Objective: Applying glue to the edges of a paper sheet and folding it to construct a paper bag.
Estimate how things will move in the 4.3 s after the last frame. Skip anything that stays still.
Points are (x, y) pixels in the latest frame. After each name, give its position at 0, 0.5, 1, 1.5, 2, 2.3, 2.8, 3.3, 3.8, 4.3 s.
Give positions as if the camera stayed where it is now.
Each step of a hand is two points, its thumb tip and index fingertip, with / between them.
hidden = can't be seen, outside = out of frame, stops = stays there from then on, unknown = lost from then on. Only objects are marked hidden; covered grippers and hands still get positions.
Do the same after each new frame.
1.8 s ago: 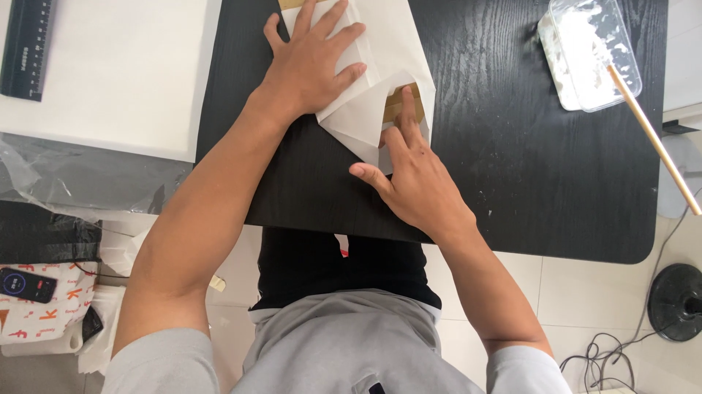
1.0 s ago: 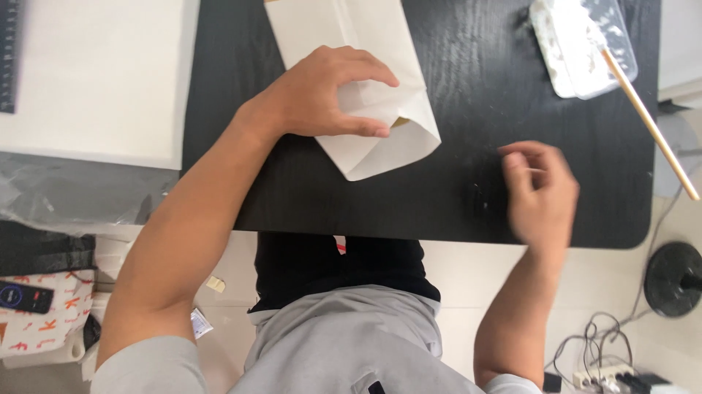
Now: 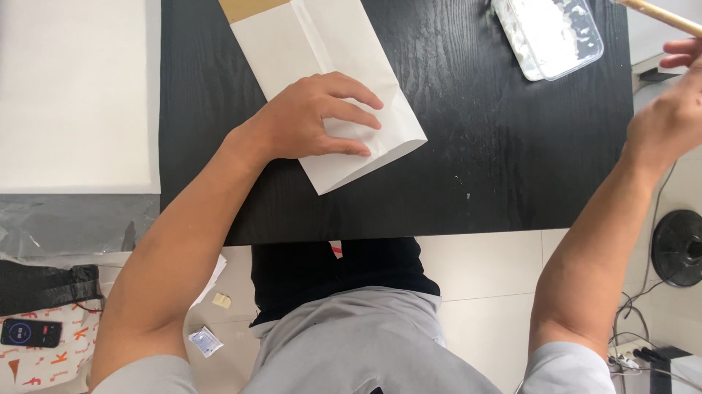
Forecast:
white paper bag with cardboard insert: (324, 77) (325, 80) (329, 86) (329, 88) stops
wooden glue brush: (667, 17) (642, 53) (559, 141) (553, 144) (551, 147) (541, 156) (527, 170) (519, 179) (526, 177) (525, 182)
left hand: (367, 153)/(376, 131) (375, 177)/(386, 133) (377, 154)/(381, 123) (376, 158)/(382, 136) (380, 156)/(378, 147) (381, 154)/(376, 147) (377, 149)/(374, 151) (375, 150)/(373, 153) (371, 156)/(368, 158) (368, 159)/(367, 156)
right hand: outside/(679, 44) outside/(674, 81) (663, 160)/(629, 150) (647, 168)/(615, 156) (645, 169)/(611, 158) (627, 171)/(597, 164) (599, 180)/(576, 174) (575, 190)/(560, 185) (581, 184)/(562, 183) (579, 184)/(560, 188)

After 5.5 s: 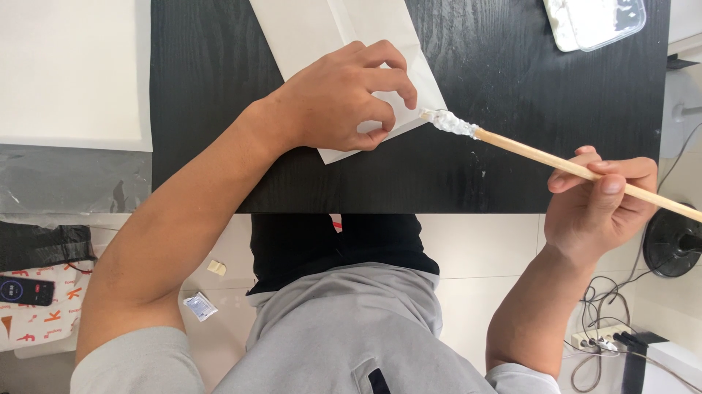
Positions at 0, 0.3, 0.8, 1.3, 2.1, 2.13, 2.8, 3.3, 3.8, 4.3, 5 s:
wooden glue brush: (559, 164) (553, 170) (532, 165) (522, 160) (530, 164) (530, 164) (536, 169) (505, 184) (508, 178) (565, 180) (629, 135)
left hand: (388, 123)/(372, 132) (392, 122)/(382, 127) (390, 115)/(379, 123) (389, 114)/(383, 121) (388, 106)/(383, 114) (388, 106)/(383, 114) (393, 104)/(389, 108) (381, 153)/(400, 95) (381, 150)/(396, 100) (385, 144)/(381, 102) (386, 104)/(381, 122)
right hand: (617, 174)/(595, 173) (603, 175)/(582, 178) (576, 168)/(560, 173) (573, 161)/(553, 164) (588, 169)/(568, 170) (588, 169)/(567, 170) (603, 180)/(581, 178) (571, 207)/(554, 198) (570, 193)/(559, 188) (651, 215)/(621, 201) (683, 169)/(655, 161)

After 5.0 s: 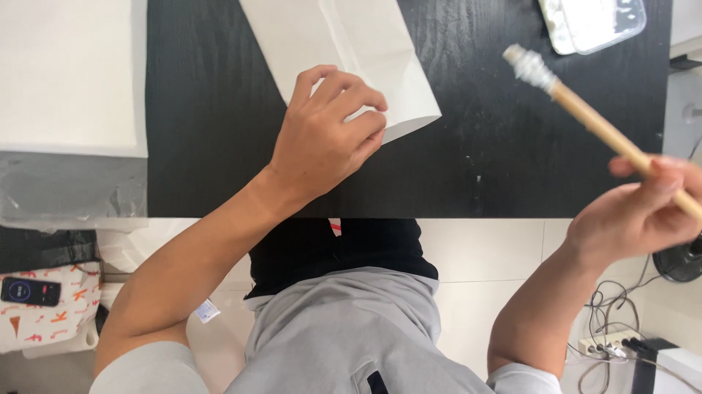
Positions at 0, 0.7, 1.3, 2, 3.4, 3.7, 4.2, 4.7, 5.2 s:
white paper bag with cardboard insert: (338, 49) (340, 44) (338, 45) (330, 34) (328, 52) (324, 47) (313, 42) (309, 36) (311, 31)
wooden glue brush: (618, 141) (658, 50) (645, 63) stops
left hand: (377, 109)/(372, 127) (376, 108)/(377, 129) (380, 115)/(370, 133) (390, 144)/(386, 135) (304, 150)/(318, 152) (312, 36)/(318, 54) (311, 65)/(321, 51) (316, 93)/(321, 56) (311, 82)/(316, 56)
right hand: (681, 174)/(654, 166) (628, 77)/(671, 53) (553, 161)/(597, 134) (460, 133)/(475, 84) (372, 195)/(365, 172) (353, 183)/(360, 153) (352, 144)/(350, 120) (376, 132)/(349, 104) (345, 344)/(324, 334)

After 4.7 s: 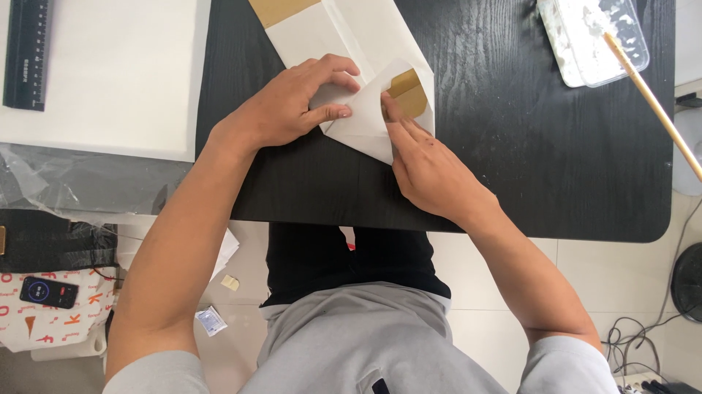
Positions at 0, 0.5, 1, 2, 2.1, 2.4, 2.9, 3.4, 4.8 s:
white paper bag with cardboard insert: (349, 63) (350, 59) (345, 55) (352, 54) (352, 55) (355, 48) stops
left hand: (351, 111)/(357, 80) (347, 102)/(352, 80) (341, 104)/(348, 107) (338, 122)/(332, 126) (338, 119)/(332, 125) (330, 104)/(324, 106) (344, 95)/(341, 93) (350, 101)/(349, 82) (348, 103)/(357, 83)
right hand: (402, 148)/(379, 122) (382, 322)/(360, 316) (417, 265)/(391, 264) (424, 85)/(416, 76) (424, 86)/(420, 74) (417, 80)/(418, 70) (416, 85)/(414, 77) (412, 86)/(409, 79) (389, 155)/(362, 85)

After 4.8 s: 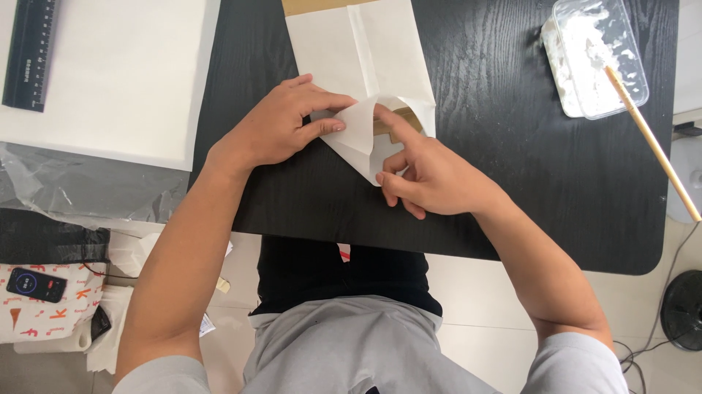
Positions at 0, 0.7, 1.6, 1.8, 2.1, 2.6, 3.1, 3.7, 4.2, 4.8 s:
left hand: (349, 123)/(359, 103) (341, 117)/(354, 96) (332, 126)/(344, 107) (331, 119)/(339, 107) (323, 107)/(323, 106) (325, 99)/(329, 98) (333, 114)/(338, 83) (327, 119)/(324, 106) (324, 106)/(325, 104) (325, 101)/(322, 93)
right hand: (386, 178)/(364, 108) (463, 109)/(435, 105) (423, 114)/(419, 96) (423, 104)/(421, 93) (424, 95)/(428, 96) (417, 98)/(415, 98) (409, 113)/(406, 103) (415, 120)/(412, 104) (417, 104)/(415, 103) (402, 87)/(406, 69)

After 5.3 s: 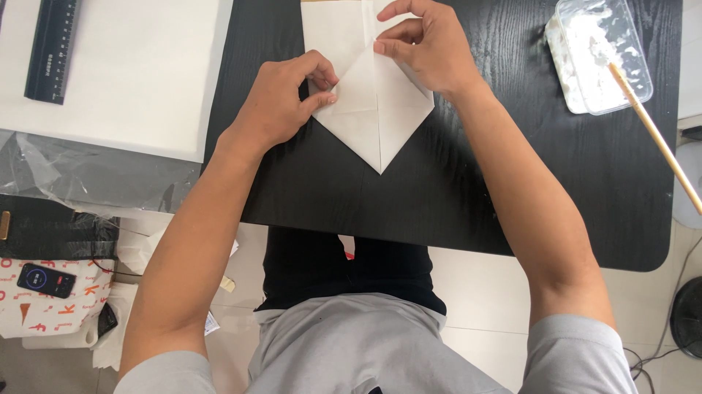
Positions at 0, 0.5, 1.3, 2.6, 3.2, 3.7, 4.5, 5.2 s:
left hand: (334, 95)/(332, 87) (334, 95)/(330, 85) (336, 91)/(333, 90) (332, 91)/(331, 92) (333, 94)/(327, 96) (331, 95)/(327, 96) (332, 95)/(333, 98) (320, 134)/(331, 126)
right hand: (374, 45)/(380, 24) (399, 81)/(402, 61) (394, 56)/(397, 45) (428, 151)/(388, 163) (432, 82)/(434, 63) (382, 50)/(384, 33) (405, 95)/(399, 93) (414, 96)/(405, 95)

